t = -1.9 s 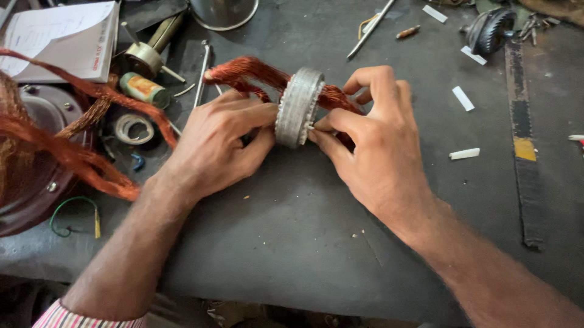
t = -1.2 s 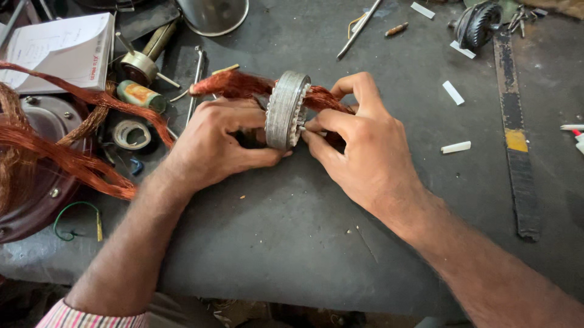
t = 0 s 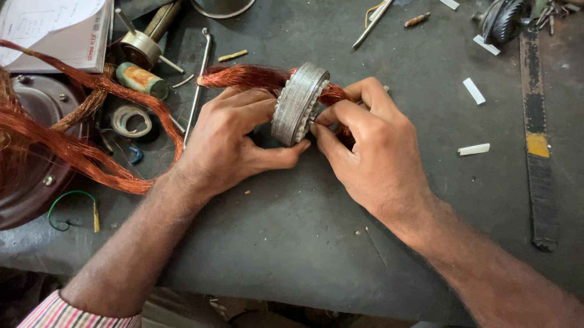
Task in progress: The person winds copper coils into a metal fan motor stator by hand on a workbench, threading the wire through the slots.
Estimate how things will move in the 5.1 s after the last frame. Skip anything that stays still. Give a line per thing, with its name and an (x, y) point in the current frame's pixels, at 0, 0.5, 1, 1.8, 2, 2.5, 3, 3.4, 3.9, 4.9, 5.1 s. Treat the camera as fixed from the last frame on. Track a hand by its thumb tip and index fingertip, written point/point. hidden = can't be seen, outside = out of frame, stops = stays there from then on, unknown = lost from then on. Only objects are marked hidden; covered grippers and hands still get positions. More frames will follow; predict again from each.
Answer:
silver metal motor stator: (299, 104) (297, 103) (298, 103) (292, 111) (293, 111) (294, 113) (295, 113) (294, 113) (295, 108) (296, 96) (290, 95)
copper wire coil loop: (246, 77) (245, 73) (246, 64) (230, 82) (230, 84) (231, 86) (232, 87) (230, 84) (237, 76) (242, 61) (236, 57)
left hand: (300, 148)/(280, 121) (296, 145)/(281, 115) (295, 146)/(282, 116) (288, 151)/(285, 122) (289, 152)/(288, 119) (290, 157)/(282, 122) (292, 154)/(286, 122) (290, 154)/(283, 126) (289, 152)/(274, 121) (247, 111)/(249, 86) (265, 100)/(263, 99)
right hand: (318, 131)/(325, 121) (322, 141)/(330, 124) (314, 133)/(322, 125) (319, 148)/(327, 135) (313, 139)/(324, 127) (316, 137)/(325, 128) (315, 142)/(327, 130) (312, 134)/(315, 121) (318, 141)/(326, 129) (314, 135)/(323, 120) (314, 136)/(322, 121)

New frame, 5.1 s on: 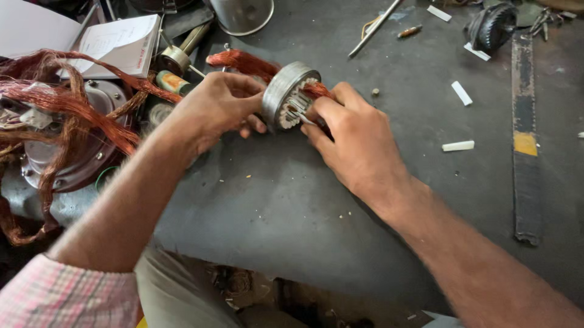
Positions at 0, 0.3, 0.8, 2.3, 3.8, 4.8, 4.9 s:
silver metal motor stator: (290, 97) (285, 99) (285, 95) (278, 96) (294, 102) stops
copper wire coil loop: (245, 63) (236, 72) (241, 70) (231, 67) (257, 67) (255, 66) (252, 64)
left hand: (270, 100)/(272, 101) (271, 100)/(277, 87) (273, 98)/(272, 77) (265, 100)/(270, 89) (291, 101)/(288, 89) (289, 98)/(289, 84) (288, 90)/(291, 83)

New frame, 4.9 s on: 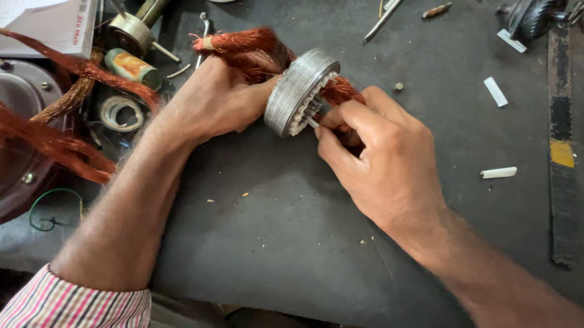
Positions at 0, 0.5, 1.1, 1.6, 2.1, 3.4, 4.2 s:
silver metal motor stator: (301, 93) (300, 92) (300, 93) (307, 94) (318, 79) (328, 68) (326, 70)
copper wire coil loop: (252, 46) (240, 45) (246, 48) (258, 57) (280, 14) outside (314, 4)
left hand: (296, 80)/(297, 71) (279, 72)/(288, 74) (290, 86)/(292, 89) (274, 97)/(265, 97) (296, 69)/(302, 59) (320, 52)/outside (331, 102)/outside
right hand: (319, 130)/(331, 124) (324, 132)/(332, 126) (321, 135)/(327, 118) (331, 144)/(323, 119) (372, 93)/(383, 45) (370, 97)/(357, 81) (336, 102)/(350, 82)

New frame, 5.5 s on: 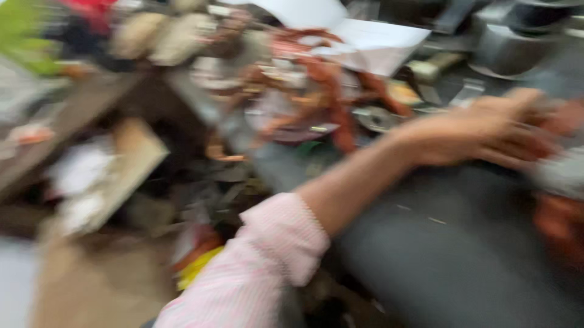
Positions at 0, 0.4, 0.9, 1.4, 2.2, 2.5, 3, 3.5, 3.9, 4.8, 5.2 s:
silver metal motor stator: (561, 169) (554, 169) (547, 176) (555, 178) (570, 182) (528, 178) (549, 173) (536, 162) (535, 164) (535, 180) (531, 168)
copper wire coil loop: (557, 128) (561, 121) (545, 130) (533, 134) (541, 130) (487, 130) (511, 126) (493, 127) (488, 125) (476, 135) (467, 127)
left hand: (522, 105)/(546, 129) (547, 141)/(556, 137) (562, 156)/(562, 141) (565, 140)/(576, 132) (550, 157)/(561, 126) (549, 152)/(546, 134) (547, 159)/(540, 131) (531, 137)/(534, 120) (542, 146)/(542, 120) (529, 174)/(551, 142) (517, 157)/(520, 144)
right hand: (516, 178)/(537, 167) outside (568, 199)/(582, 189) (565, 192)/outside (580, 192)/outside (557, 192)/outside (552, 182)/outside (559, 189)/outside (557, 191)/outside (547, 194)/outside (553, 196)/outside

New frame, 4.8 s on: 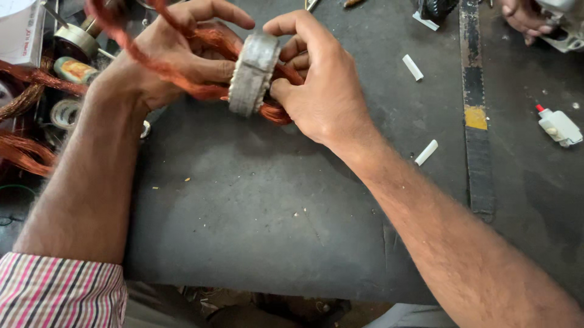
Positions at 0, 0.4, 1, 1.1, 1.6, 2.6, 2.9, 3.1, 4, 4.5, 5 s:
silver metal motor stator: (254, 75) (242, 65) (236, 61) (239, 66) (254, 92) (255, 93) (257, 94) (257, 94) (255, 93) (253, 94) (251, 98)
copper wire coil loop: (169, 60) (152, 57) (150, 50) (152, 53) (167, 68) (156, 72) (158, 72) (156, 75) (157, 79) (156, 78) (151, 82)
left hand: (243, 72)/(244, 31) (229, 61)/(224, 48) (229, 56)/(233, 44) (228, 62)/(236, 45) (240, 88)/(247, 73) (239, 86)/(245, 63) (249, 90)/(251, 69) (244, 87)/(250, 68) (237, 94)/(244, 84) (241, 85)/(241, 83) (246, 93)/(244, 89)
right hand: (270, 82)/(267, 33) (271, 81)/(268, 31) (260, 69)/(262, 25) (259, 66)/(260, 21) (275, 80)/(272, 54) (276, 101)/(273, 58) (280, 102)/(280, 61) (281, 102)/(283, 62) (280, 93)/(279, 58) (275, 95)/(275, 59) (266, 94)/(269, 61)

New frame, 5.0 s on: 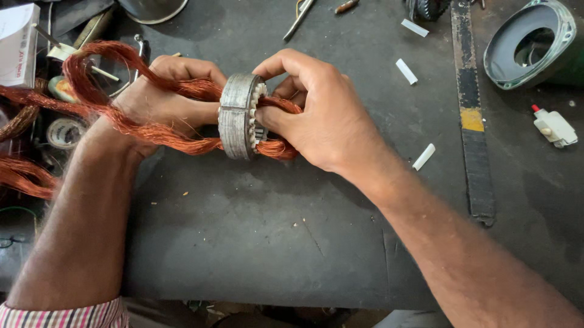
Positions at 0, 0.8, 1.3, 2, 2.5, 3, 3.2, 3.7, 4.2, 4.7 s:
silver metal motor stator: (242, 117) (244, 113) (243, 123) (244, 125) (255, 118) (242, 119) (241, 117) (242, 113) (241, 122) (239, 120)
copper wire coil loop: (141, 108) (143, 105) (146, 107) (147, 118) (152, 115) (142, 113) (144, 110) (151, 104) (148, 115) (143, 115)
left hand: (236, 112)/(235, 107) (232, 101)/(221, 96) (234, 110)/(238, 97) (237, 117)/(237, 102) (243, 119)/(238, 115) (235, 110)/(228, 111) (236, 108)/(227, 112) (233, 103)/(230, 109) (236, 109)/(232, 106) (232, 120)/(226, 110)
right hand: (256, 114)/(258, 81) (262, 111)/(260, 78) (267, 135)/(257, 79) (265, 130)/(253, 80) (266, 119)/(252, 85) (251, 116)/(254, 69) (245, 119)/(251, 74) (271, 105)/(257, 71) (255, 138)/(255, 77) (261, 123)/(246, 77)

